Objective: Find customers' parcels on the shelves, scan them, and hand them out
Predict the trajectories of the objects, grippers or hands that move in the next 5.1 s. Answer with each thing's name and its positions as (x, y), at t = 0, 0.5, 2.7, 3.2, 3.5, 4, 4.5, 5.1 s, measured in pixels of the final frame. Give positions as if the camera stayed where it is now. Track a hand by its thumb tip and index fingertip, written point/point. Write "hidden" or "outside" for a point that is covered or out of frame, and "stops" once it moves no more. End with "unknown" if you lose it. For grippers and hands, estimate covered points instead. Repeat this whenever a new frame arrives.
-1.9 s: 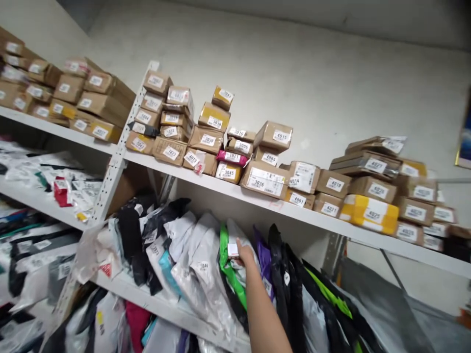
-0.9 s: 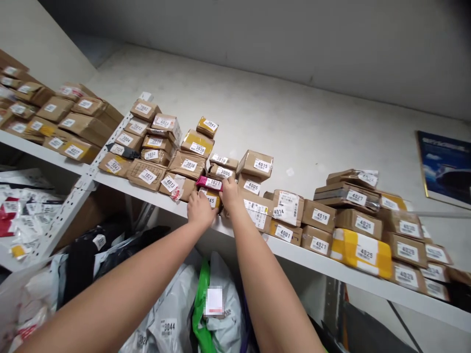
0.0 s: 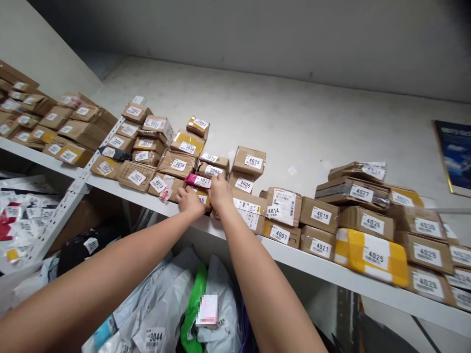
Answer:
pink parcel labeled 1021: (200, 181) (202, 178) (196, 208) stops
right hand: (212, 187)/(210, 182) (213, 186)/(212, 178) (197, 309)/(205, 306) unknown

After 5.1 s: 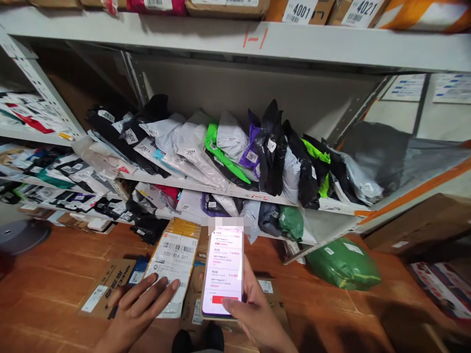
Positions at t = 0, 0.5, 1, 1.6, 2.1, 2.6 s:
smartphone: (224, 272) (227, 270) (227, 265) (226, 261) (223, 256) (219, 252)
yellow-taped cardboard box labeled 3045: (172, 265) (177, 261) (178, 258) (176, 255) (169, 247) (168, 248)
left hand: (160, 281)/(177, 286) (168, 285)/(178, 283) (169, 281)/(178, 281) (169, 272)/(178, 275) (156, 273)/(175, 266) (157, 262)/(174, 260)
right hand: (222, 302)/(228, 248) (223, 295)/(235, 245) (225, 292)/(233, 242) (226, 286)/(231, 239) (222, 282)/(224, 237) (214, 274)/(222, 234)

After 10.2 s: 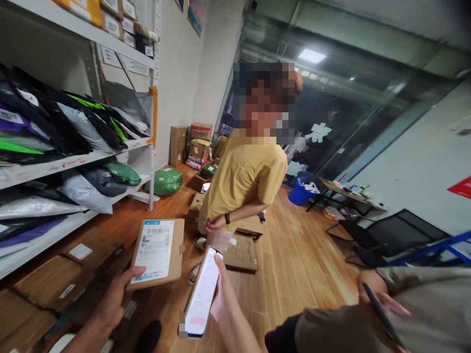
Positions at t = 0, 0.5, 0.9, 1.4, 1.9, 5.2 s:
smartphone: (202, 292) outside outside outside outside outside
flat brown box with white and blue label: (157, 252) (146, 350) outside (96, 340) (88, 328) (126, 276)
left hand: (147, 267)/(146, 262) outside/(129, 342) outside/(128, 339) outside/(91, 333) (72, 350)/(88, 320) (126, 290)/(134, 284)
right hand: (214, 253)/(201, 261) (227, 330)/(212, 333) outside (183, 337)/(172, 329) (181, 300)/(167, 306) (139, 312)/(137, 297)

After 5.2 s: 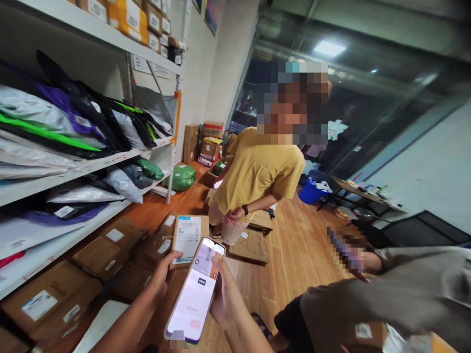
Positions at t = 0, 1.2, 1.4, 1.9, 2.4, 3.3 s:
smartphone: (195, 289) outside (289, 352) (269, 328) (259, 317) (253, 310)
left hand: (184, 253)/(187, 250) (306, 317)/(310, 344) outside/(282, 319) (265, 340)/(254, 291) (250, 330)/(243, 281) (241, 322)/(239, 276)
right hand: (212, 257)/(202, 252) (322, 325)/(300, 321) (325, 332)/(296, 319) (277, 311)/(280, 291) (280, 300)/(272, 284) (271, 289)/(263, 278)

